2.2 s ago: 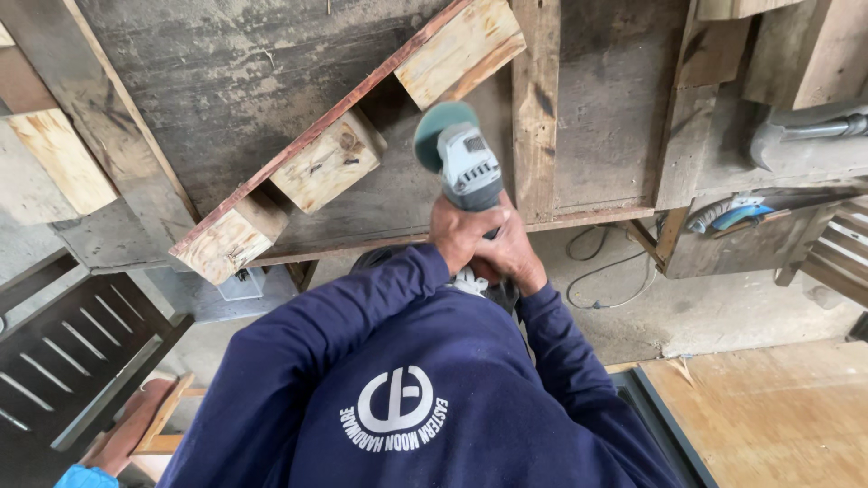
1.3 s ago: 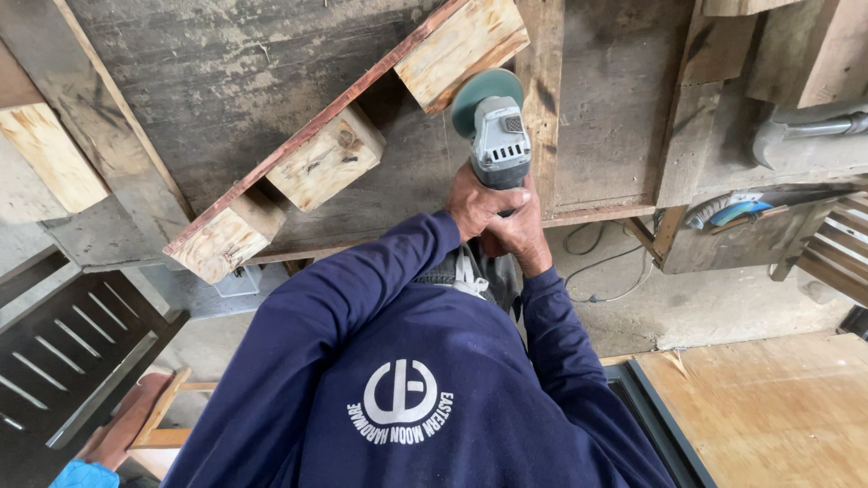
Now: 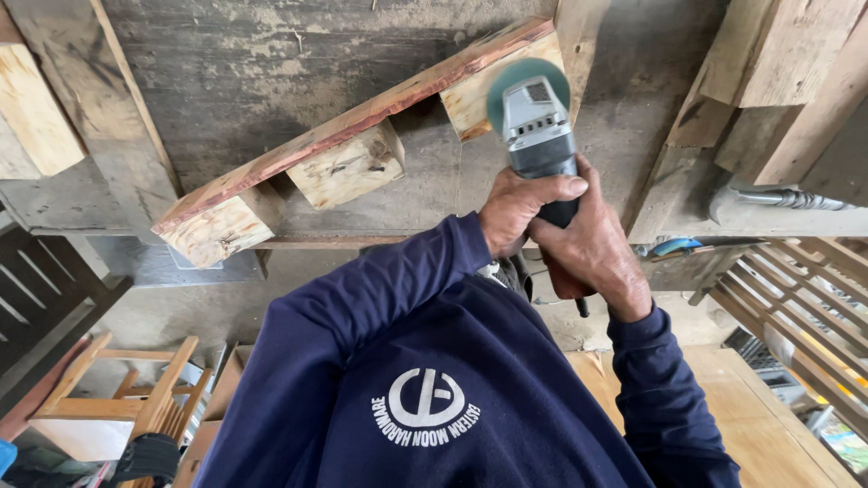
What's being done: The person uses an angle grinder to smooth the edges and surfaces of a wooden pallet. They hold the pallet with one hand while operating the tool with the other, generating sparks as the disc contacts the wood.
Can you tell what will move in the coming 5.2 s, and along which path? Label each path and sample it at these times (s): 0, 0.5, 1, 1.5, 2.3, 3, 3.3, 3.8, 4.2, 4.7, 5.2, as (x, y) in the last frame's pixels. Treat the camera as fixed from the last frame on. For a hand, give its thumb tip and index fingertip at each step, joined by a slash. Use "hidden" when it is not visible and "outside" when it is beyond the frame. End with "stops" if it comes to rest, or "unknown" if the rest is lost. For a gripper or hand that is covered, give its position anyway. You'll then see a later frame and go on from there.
orange and grey angle grinder: (544, 156) (497, 173) (535, 151) (601, 130) (611, 162) (544, 256) (576, 283) (567, 260) (584, 270) (603, 343) (582, 387)
pallet plank with three wooden blocks: (347, 152) (347, 152) (347, 152) (347, 152) (347, 152) (352, 162) (316, 204) (362, 184) (356, 175) (387, 211) (405, 371)
left hand: (574, 186)/(576, 167) (530, 194)/(531, 179) (573, 176)/(571, 158) (633, 159)/(634, 139) (540, 292)/(539, 224) (369, 172)/(334, 95) (345, 224)/(319, 133) (403, 166)/(381, 106) (467, 210)/(482, 144) (501, 225)/(548, 187) (461, 311)/(484, 269)
right hand: (535, 220)/(582, 150) (501, 238)/(534, 161) (535, 218)/(574, 145) (590, 195)/(636, 123) (600, 194)/(578, 176) (520, 290)/(531, 249) (537, 312)/(567, 266) (533, 299)/(555, 250) (549, 301)/(564, 257) (575, 367)/(588, 325) (564, 418)/(566, 369)

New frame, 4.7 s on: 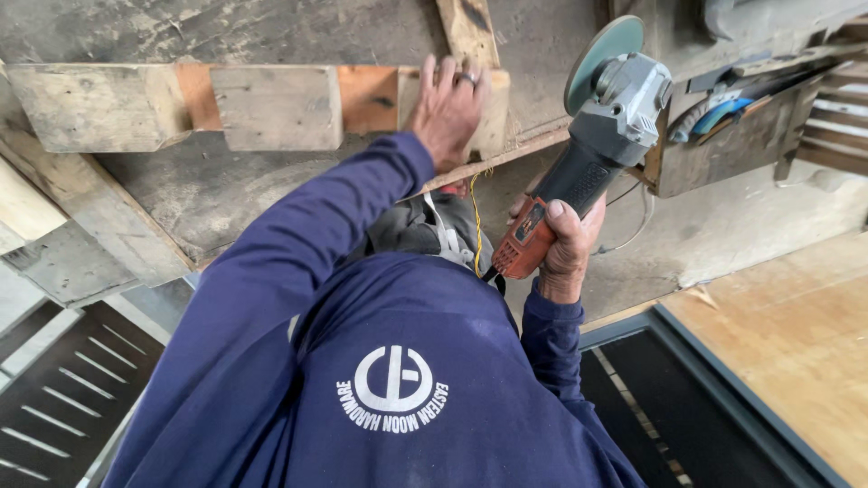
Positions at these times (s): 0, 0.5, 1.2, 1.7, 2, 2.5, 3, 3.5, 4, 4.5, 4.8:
orange and grey angle grinder: (583, 169) (596, 242) (458, 263) (434, 271) (464, 274) (495, 261) (493, 242) (469, 235) (463, 235) (436, 247) (409, 242)
pallet plank with three wooden blocks: (278, 106) (305, 215) (185, 227) (153, 118) (181, 151) (244, 225) (244, 225) (244, 225) (244, 225) (297, 94) (243, 24)
left hand: (458, 131)/(479, 65) (451, 232)/(440, 165) (315, 190)/(225, 114) (317, 148)/(283, 57) unknown
right hand: (556, 204)/(568, 167) (585, 282)/(575, 236) (447, 303)/(449, 260) (411, 306)/(425, 267) (440, 306)/(446, 272) (463, 298)/(454, 265) (468, 257)/(457, 242) (452, 247)/(437, 219) (450, 237)/(429, 217) (422, 261)/(421, 232) (404, 261)/(396, 232)

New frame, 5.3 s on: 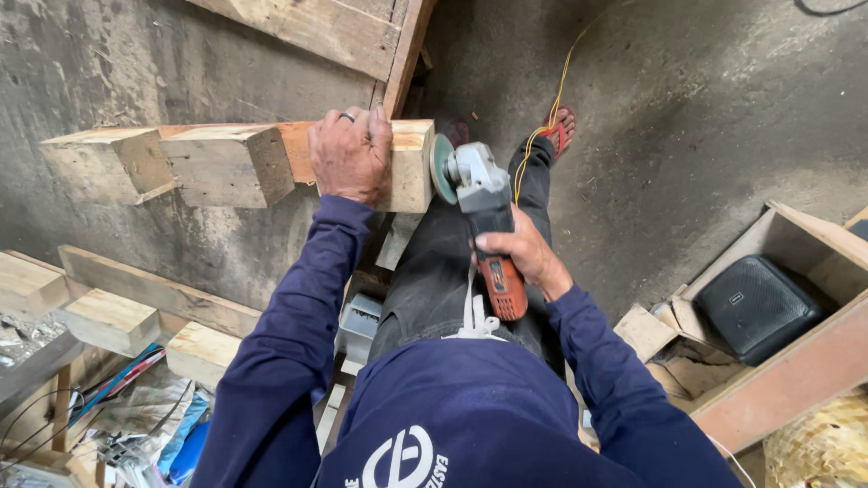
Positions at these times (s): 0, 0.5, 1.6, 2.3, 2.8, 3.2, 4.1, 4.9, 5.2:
orange and grey angle grinder: (490, 221) (490, 205) (492, 208) (492, 221) (485, 220) (486, 221) (482, 237) (488, 233) (492, 225)
left hand: (379, 111)/(373, 130) (381, 118)/(375, 130) (381, 119)/(374, 138) (379, 109)/(371, 126) (383, 115)/(377, 128) (382, 115)/(375, 129) (382, 101)/(373, 120) (382, 93)/(375, 108) (383, 94)/(376, 114)
right hand: (481, 236)/(476, 209) (483, 222)/(478, 202) (480, 226)/(480, 190) (480, 241)/(479, 206) (477, 242)/(477, 213) (475, 242)/(475, 203) (471, 263)/(471, 231) (478, 251)/(480, 213) (478, 240)/(481, 206)

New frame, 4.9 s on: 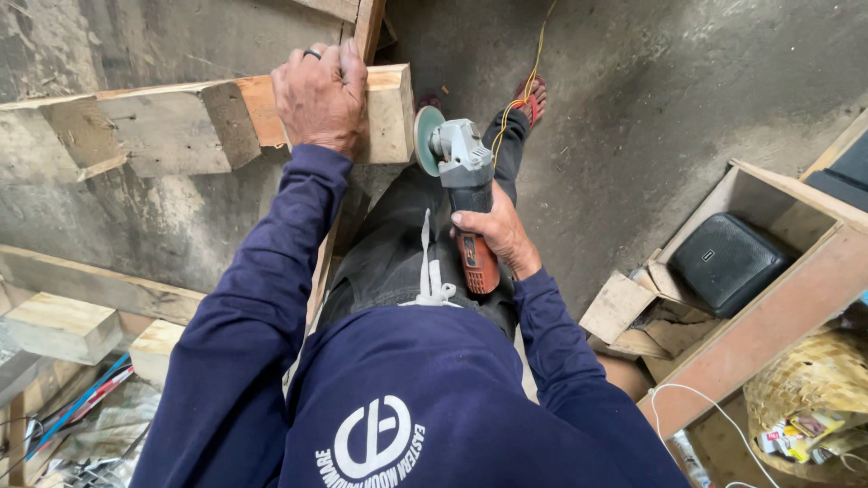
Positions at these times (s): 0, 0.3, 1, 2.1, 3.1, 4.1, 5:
orange and grey angle grinder: (469, 198) (473, 189) (467, 185) (471, 167) (469, 174) (478, 170) (545, 238)
pallet plank with three wooden blocks: (179, 127) (182, 125) (180, 124) (175, 120) (173, 120) (156, 127) (216, 111)
left hand: (352, 42)/(345, 61) (353, 44)/(345, 68) (353, 51)/(343, 76) (353, 52)/(345, 72) (351, 42)/(343, 60) (301, 40)/(295, 35) (230, 139)/(242, 65)
right hand: (461, 216)/(459, 178) (460, 205)/(461, 170) (456, 202)/(456, 170) (466, 184)/(459, 163) (460, 192)/(458, 164) (475, 193)/(463, 179) (537, 257)/(535, 230)

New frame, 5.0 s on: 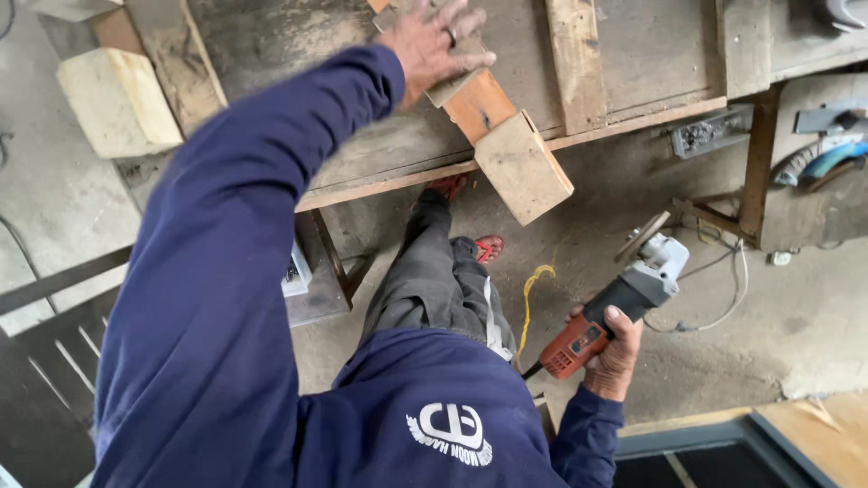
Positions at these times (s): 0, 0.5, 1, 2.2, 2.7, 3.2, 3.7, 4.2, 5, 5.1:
orange and grey angle grinder: (617, 301) (568, 278) (566, 259) (517, 238) (517, 229) (516, 224) (513, 221) (511, 215) (519, 211) (518, 213)
pallet plank with three wooden blocks: (434, 57) (456, 16) (422, 36) (373, 54) (378, 42) (376, 31) (375, 28) (369, 33) stops
left hand: (413, 81)/(492, 50) (444, 44)/(449, 1) (448, 95)/(421, 30) (509, 107)/(489, 110) (504, 108)/(489, 111) (503, 100)/(490, 101) (503, 96)/(487, 99) (495, 98)/(481, 100) stops
right hand: (611, 310)/(603, 294) (565, 285)/(558, 275) (561, 264)/(555, 256) (514, 243)/(504, 229) (513, 239)/(502, 228) (513, 230)/(500, 221) (510, 223)/(499, 216) (503, 223)/(495, 214) (511, 215)/(508, 200) (512, 215)/(507, 202)

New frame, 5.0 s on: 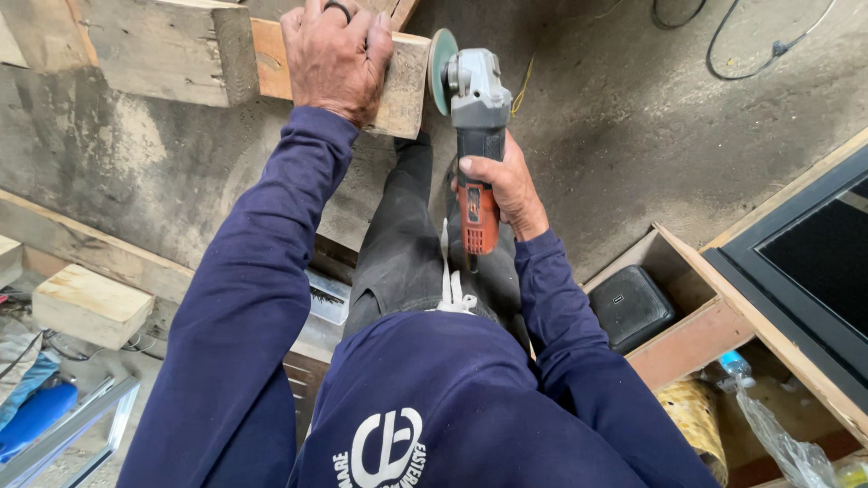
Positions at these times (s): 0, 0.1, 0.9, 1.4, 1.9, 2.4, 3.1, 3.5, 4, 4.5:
orange and grey angle grinder: (480, 145) (480, 148) (467, 152) (475, 138) (470, 182) (474, 180) (478, 142) (481, 137) (485, 147) (483, 177)
pallet plank with three wooden blocks: (165, 50) (165, 44) (150, 62) (158, 50) (163, 52) (169, 45) (168, 42) (175, 37) (168, 37) hidden
left hand: (380, 20)/(373, 20) (381, 17)/(373, 20) (365, 13)/(358, 10) (369, 16)/(365, 7) (375, 6)/(365, 11) (379, 8)/(364, 17) (385, 10)/(373, 13) (388, 9)/(380, 5) (388, 12)/(381, 9) unknown
right hand: (466, 163)/(466, 130) (467, 163)/(465, 134) (453, 172)/(454, 144) (464, 158)/(461, 134) (463, 200)/(456, 172) (462, 195)/(459, 164) (467, 164)/(465, 140) (468, 155)/(467, 134) (476, 158)/(473, 129) (473, 190)/(470, 161)

